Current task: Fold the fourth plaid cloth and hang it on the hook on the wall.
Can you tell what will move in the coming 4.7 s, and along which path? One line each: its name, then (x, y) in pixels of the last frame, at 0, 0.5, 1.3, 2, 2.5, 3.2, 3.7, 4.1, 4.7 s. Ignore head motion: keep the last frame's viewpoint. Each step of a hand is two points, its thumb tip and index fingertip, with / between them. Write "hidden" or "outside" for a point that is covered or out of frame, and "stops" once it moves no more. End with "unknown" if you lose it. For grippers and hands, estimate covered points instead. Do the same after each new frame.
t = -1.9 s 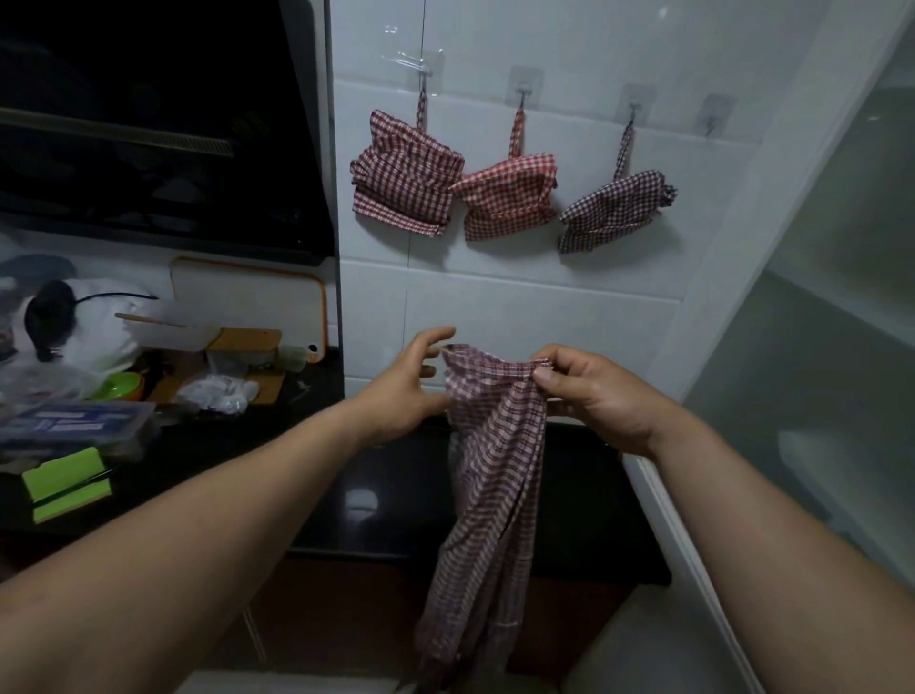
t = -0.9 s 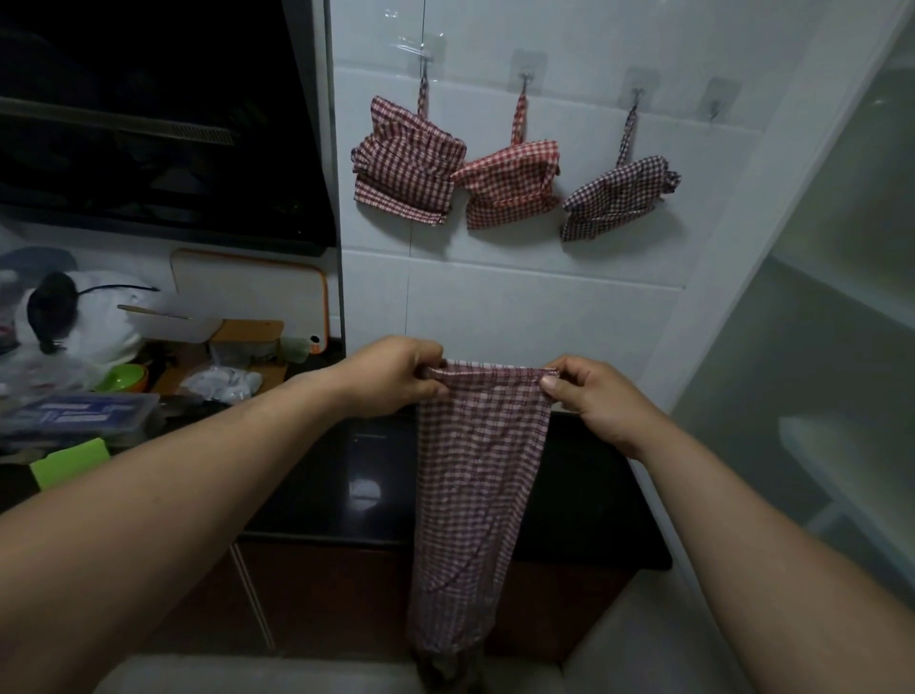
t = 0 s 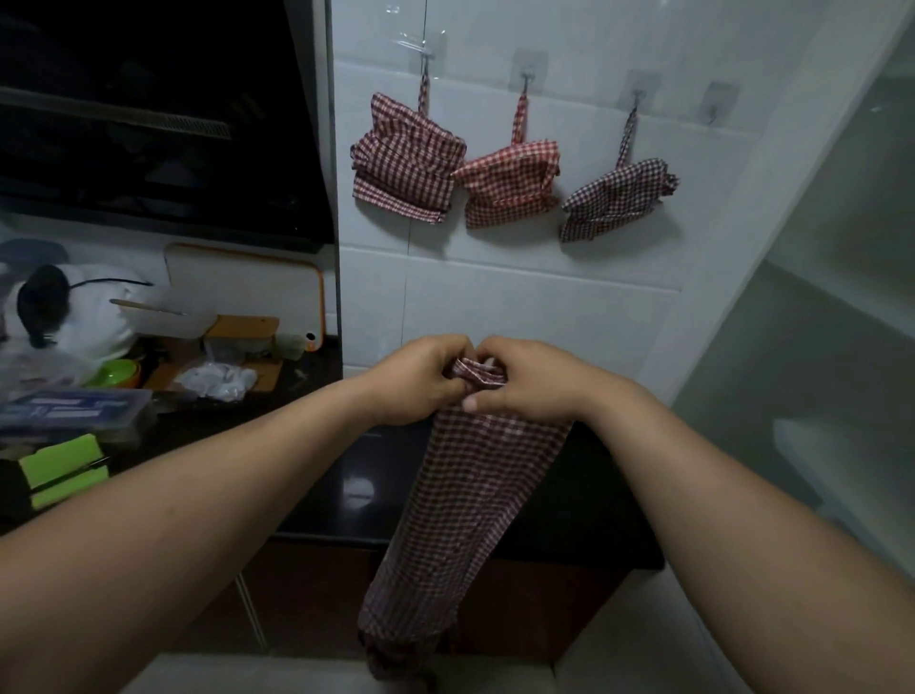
red and white plaid apron cloth: (455, 515) (467, 478) (465, 457) (476, 462) (448, 460) (461, 447) (454, 442) (441, 436) (447, 437)
left hand: (469, 388)/(470, 380) (461, 415)/(471, 420) (401, 418)/(379, 438) (430, 428)/(416, 430) (487, 462)/(480, 439) (363, 460)/(350, 471) (384, 448)/(384, 456) (320, 418)/(345, 396) (302, 435)/(290, 436)
right hand: (465, 408)/(478, 373) (479, 326)/(499, 332) (619, 369)/(625, 387) (589, 437)/(594, 451) (511, 459)/(514, 441) (413, 479)/(416, 499) (381, 479)/(377, 472) (404, 465)/(394, 475) (427, 468)/(441, 446)

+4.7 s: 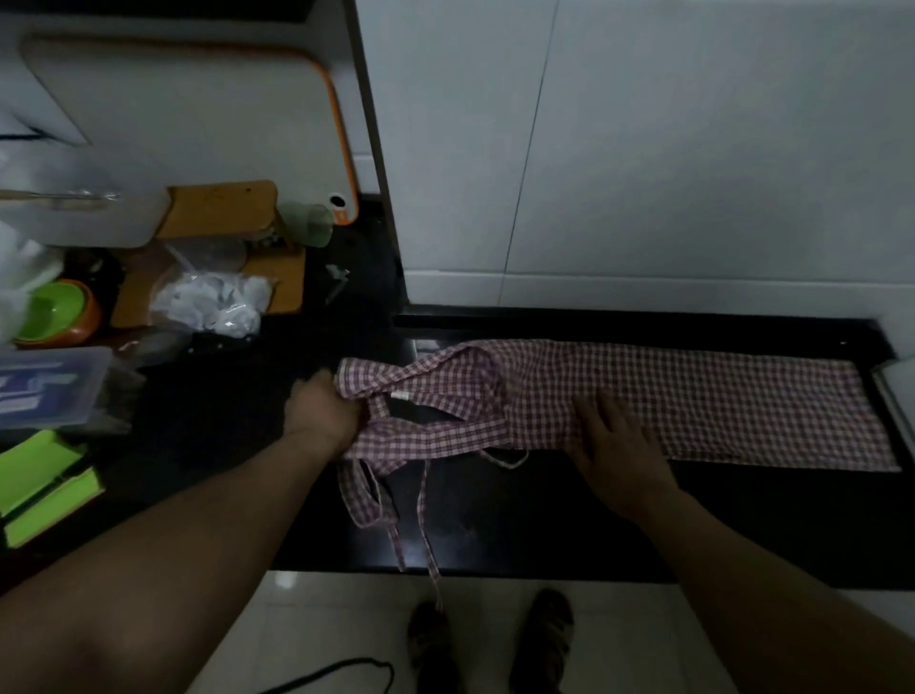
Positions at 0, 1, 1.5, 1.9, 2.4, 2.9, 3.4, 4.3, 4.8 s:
red and white plaid apron cloth: (600, 393) (582, 400) (573, 413) (569, 415) (568, 414) (576, 412) (586, 416) (579, 416) (608, 421)
left hand: (361, 399)/(344, 398) (369, 436)/(358, 422) (348, 500)/(344, 482) (326, 393)/(326, 411) (345, 298)/(360, 319) (410, 473)/(401, 448) (404, 472)/(397, 466) (381, 474)/(389, 470) (396, 478)/(384, 452)
right hand: (566, 440)/(582, 395) (508, 447)/(508, 406) (457, 492)/(454, 441) (452, 445)/(460, 430) (416, 430)/(428, 431) (441, 477)/(446, 465) (433, 464)/(439, 452) (470, 473)/(470, 494) (530, 620)/(503, 589)

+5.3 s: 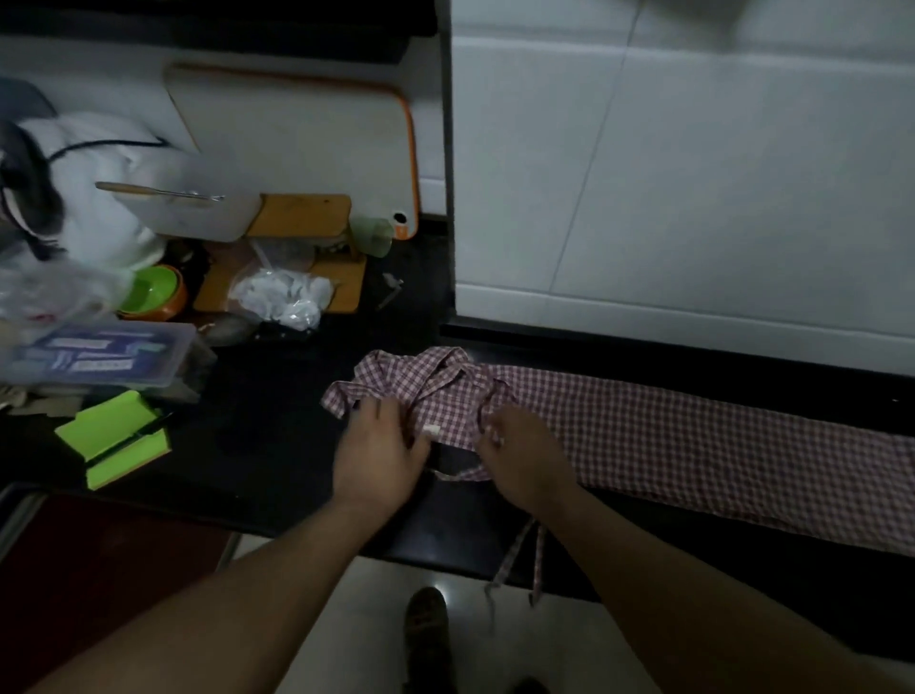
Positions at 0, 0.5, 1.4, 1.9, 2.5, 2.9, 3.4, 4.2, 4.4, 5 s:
red and white plaid apron cloth: (615, 434) (587, 419) (577, 423) (622, 423) (618, 431) (667, 434) (725, 452) (704, 448) (706, 448) (763, 455)
left hand: (427, 433)/(402, 420) (342, 400)/(327, 394) (345, 378)/(303, 376) (451, 336)/(444, 363) (423, 367)/(402, 389) (483, 344)/(469, 351) (546, 406)/(549, 363) (533, 420)/(512, 375) (518, 411)/(502, 417) (659, 442)/(649, 405)
right hand: (480, 434)/(488, 434) (475, 445)/(476, 431) (473, 401)/(496, 391) (486, 357)/(494, 365) (458, 406)/(461, 375) (542, 368)/(520, 387) (581, 399)/(578, 410) (562, 416)/(576, 379) (578, 420)/(593, 388) (726, 389)/(644, 411)

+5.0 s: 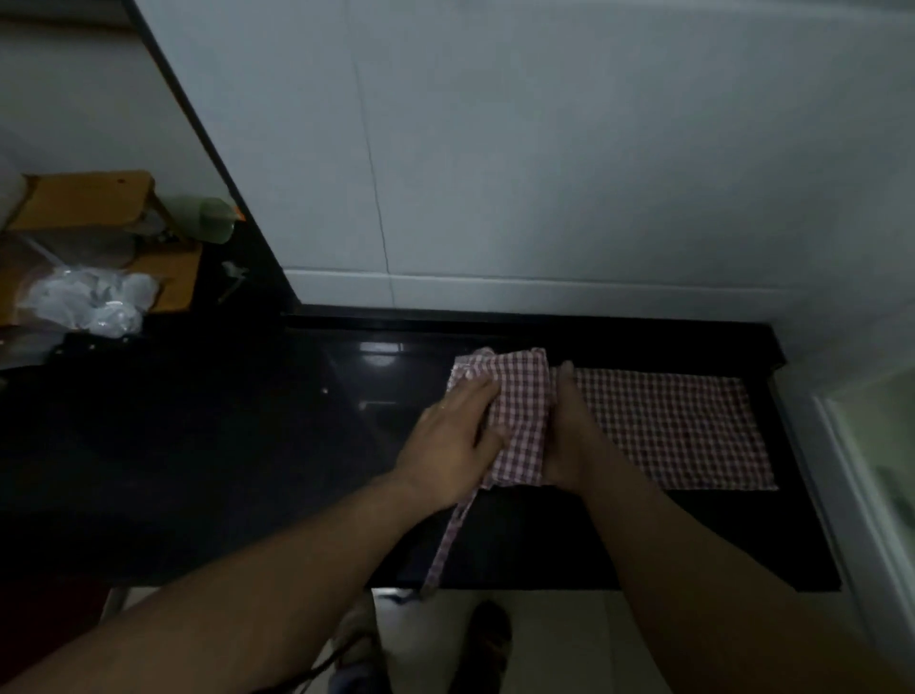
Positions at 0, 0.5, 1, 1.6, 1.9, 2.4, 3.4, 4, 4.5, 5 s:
red and white plaid apron cloth: (600, 422) (614, 428) (613, 430) (579, 428) (592, 423) (608, 435) (580, 422) (563, 431) (513, 433) (563, 428)
left hand: (502, 421)/(497, 383) (449, 394)/(449, 378) (505, 422)/(501, 375) (452, 395)/(446, 407) (513, 381)/(499, 393) (586, 443)/(567, 420) (561, 435)/(553, 385) (518, 417)/(493, 365) (462, 415)/(453, 413) (562, 426)/(528, 382)
right hand: (568, 358)/(496, 388) (560, 390)/(548, 402) (516, 421)/(529, 377) (498, 430)/(505, 400) (535, 398)/(510, 407) (615, 398)/(581, 412) (561, 415)/(569, 380) (541, 434)/(559, 391) (503, 449)/(502, 431) (594, 398)/(553, 404)

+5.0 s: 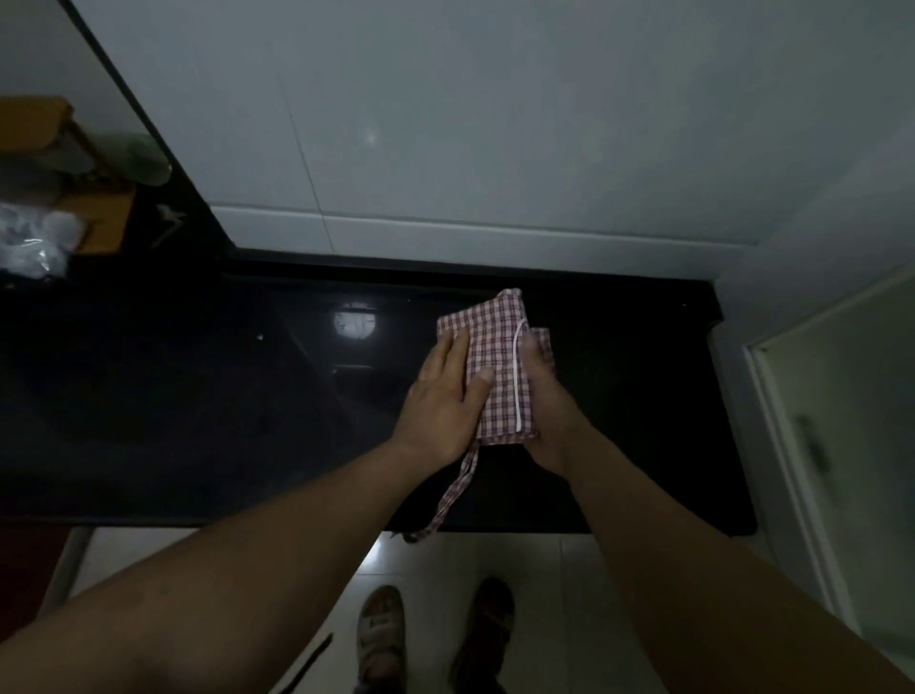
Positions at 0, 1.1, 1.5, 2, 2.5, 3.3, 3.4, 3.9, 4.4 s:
red and white plaid apron cloth: (492, 372) (506, 381) (512, 377) (502, 391) (503, 396) (496, 402) (495, 402) (502, 394) (505, 399)
left hand: (488, 368)/(461, 328) (527, 391)/(527, 347) (514, 400)/(521, 346) (475, 404)/(465, 358) (481, 495)/(471, 503) (451, 481)/(438, 456) (479, 486)/(481, 437) (504, 445)/(490, 447) (510, 412)/(448, 385)
right hand: (521, 341)/(485, 350) (557, 378)/(572, 368) (506, 364)/(523, 328) (509, 391)/(513, 345) (474, 476)/(479, 508) (503, 495)/(504, 501) (513, 512)/(500, 497) (535, 365)/(536, 364) (500, 367)/(516, 386)

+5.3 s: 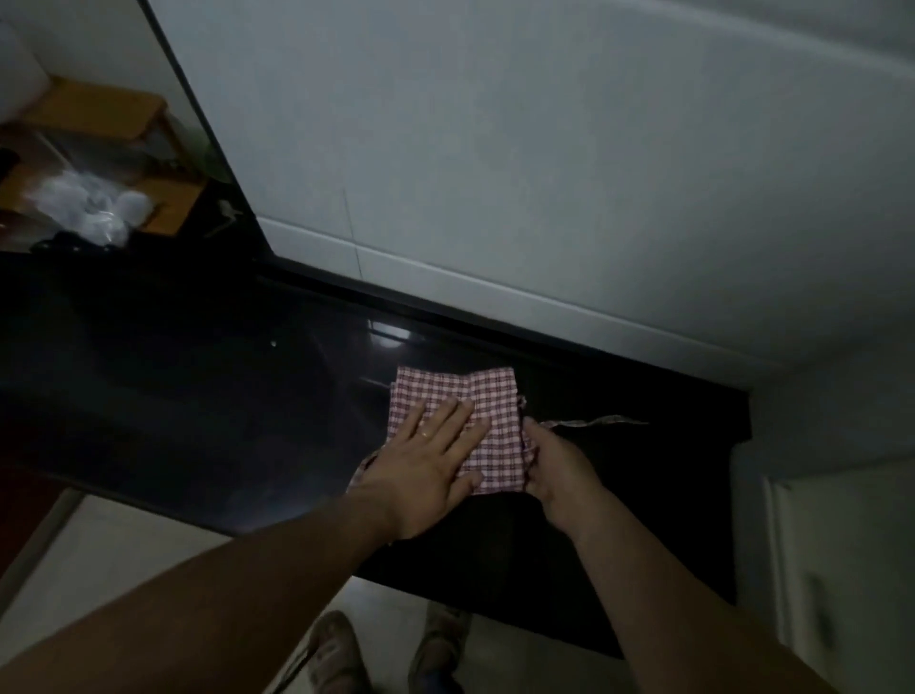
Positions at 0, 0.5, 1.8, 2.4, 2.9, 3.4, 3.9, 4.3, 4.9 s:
red and white plaid apron cloth: (457, 429) (455, 430) (446, 434) (453, 435) (455, 434) (457, 442) (462, 447) (464, 438) (472, 444)
left hand: (479, 472)/(484, 416) (492, 466)/(494, 415) (446, 354)/(422, 357) (415, 406)/(417, 404) (426, 422)/(417, 419) (435, 415)/(441, 407) (436, 428)/(432, 412) (405, 416)/(386, 438) (465, 407)/(447, 425)
right hand: (516, 421)/(498, 426) (507, 397)/(496, 410) (405, 411)/(402, 423) (416, 397)/(423, 430) (428, 410)/(423, 405) (436, 416)/(429, 411) (448, 418)/(441, 414) (492, 432)/(493, 434) (496, 437)/(500, 443)

